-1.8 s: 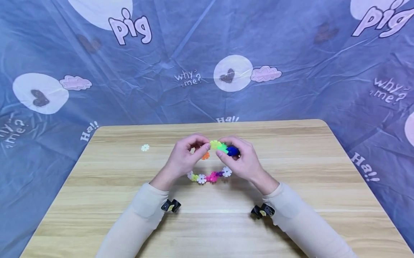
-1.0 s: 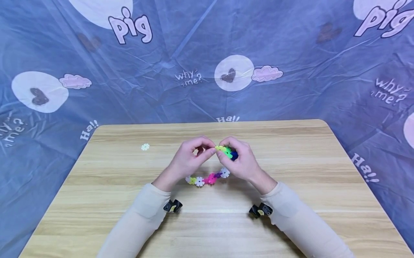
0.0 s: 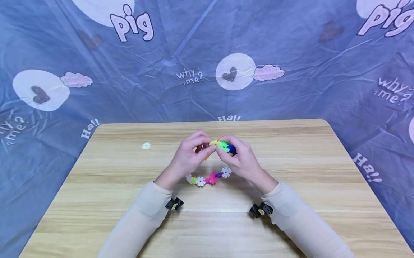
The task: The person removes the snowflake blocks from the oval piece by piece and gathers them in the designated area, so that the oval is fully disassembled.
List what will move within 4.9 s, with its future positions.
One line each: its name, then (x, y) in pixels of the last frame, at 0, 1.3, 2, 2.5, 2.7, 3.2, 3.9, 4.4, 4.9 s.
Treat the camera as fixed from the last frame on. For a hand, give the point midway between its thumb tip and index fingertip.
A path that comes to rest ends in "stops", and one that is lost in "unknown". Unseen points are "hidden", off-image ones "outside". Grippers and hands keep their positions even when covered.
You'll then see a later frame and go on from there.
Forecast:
multicolored snowflake block chain: (211, 178) (212, 182) (212, 183) (211, 182) (211, 182) (212, 182) (212, 183) (211, 185) (211, 187)
yellow snowflake block: (214, 143) (212, 144) (211, 144) (196, 137) (189, 135) (177, 138) (165, 140) (161, 141) (158, 143)
left hand: (220, 148) (219, 148) (219, 145) (200, 138) (193, 137) (177, 137) (163, 139) (158, 141) (157, 142)

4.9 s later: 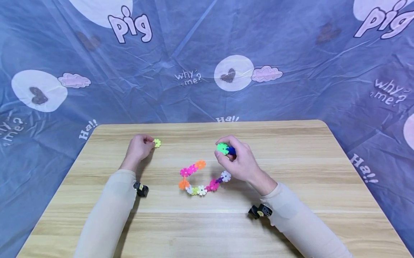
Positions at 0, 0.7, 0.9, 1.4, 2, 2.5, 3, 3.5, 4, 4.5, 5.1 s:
multicolored snowflake block chain: (210, 188) (209, 188) (210, 188) (210, 188) (212, 186) (212, 186) (214, 182) (215, 180) (218, 176) stops
green snowflake block: (223, 148) (222, 149) (222, 149) (222, 149) (224, 148) (224, 147) (232, 142) (232, 142) (231, 141) stops
dark blue snowflake block: (232, 150) (231, 151) (231, 151) (231, 151) (233, 150) (233, 149) (241, 145) (241, 145) (240, 144) stops
left hand: (156, 143) (154, 144) (152, 143) (161, 142) (189, 158) (195, 177) (194, 174) (195, 173) (197, 168) (207, 154) (217, 144)
right hand: (221, 151) (220, 152) (220, 152) (220, 151) (223, 150) (223, 149) (230, 142) (231, 143) (229, 142) stops

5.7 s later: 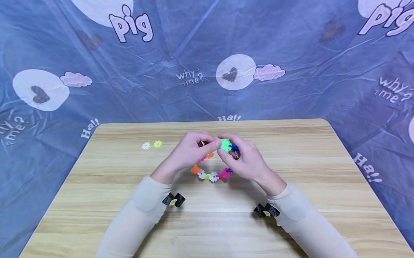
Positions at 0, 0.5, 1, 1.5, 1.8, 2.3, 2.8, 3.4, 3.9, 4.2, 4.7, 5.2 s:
multicolored snowflake block chain: (219, 176) (220, 176) (218, 177) (218, 179) (217, 180) (218, 180) (218, 182) (219, 184) stops
green snowflake block: (226, 145) (217, 144) (212, 143) (211, 143) (209, 143) (193, 136) (178, 138) (169, 138) (169, 141) stops
dark blue snowflake block: (234, 148) (226, 146) (220, 145) (219, 146) stops
left hand: (224, 147) (215, 145) (213, 145) (216, 147) (215, 148) (195, 137) (178, 136) (167, 138) (169, 141) (169, 142) (170, 142) (185, 144)
right hand: (223, 145) (226, 146) (227, 149) (225, 150) (223, 151) (223, 150) (222, 152) stops

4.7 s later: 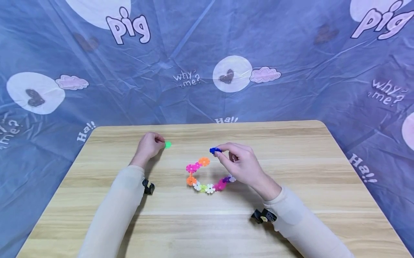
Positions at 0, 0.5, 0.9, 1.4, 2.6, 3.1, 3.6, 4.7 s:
dark blue snowflake block: (215, 150) (214, 149) (214, 150) (214, 151) (202, 152) (196, 153) (187, 153) (167, 151)
left hand: (167, 143) (182, 145) (199, 150) (213, 153) (200, 154) (194, 154) (186, 155) (165, 154)

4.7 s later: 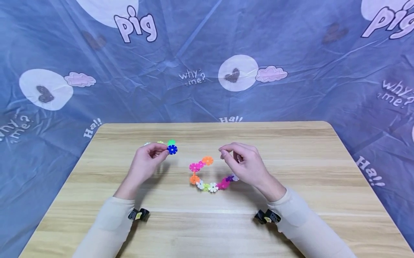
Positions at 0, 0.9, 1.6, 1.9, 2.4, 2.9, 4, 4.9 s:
dark blue snowflake block: (172, 149) (155, 152) stops
left hand: (170, 152) (153, 153) (151, 154) (157, 152) (189, 158) (196, 169) (190, 166) (190, 166)
right hand: (225, 154) (224, 154) (225, 154) (225, 154) (225, 154) (225, 154) (236, 152) (237, 162)

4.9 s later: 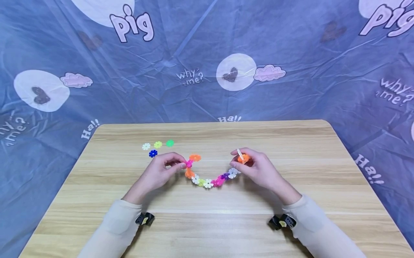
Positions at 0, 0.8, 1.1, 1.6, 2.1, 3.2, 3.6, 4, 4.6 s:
left hand: (189, 167) (191, 165) (191, 162) (204, 158) (219, 155) (216, 156) (215, 153) (218, 157) (215, 158)
right hand: (236, 162) (239, 158) (240, 157) (241, 155) (237, 157) (230, 161) (229, 162) stops

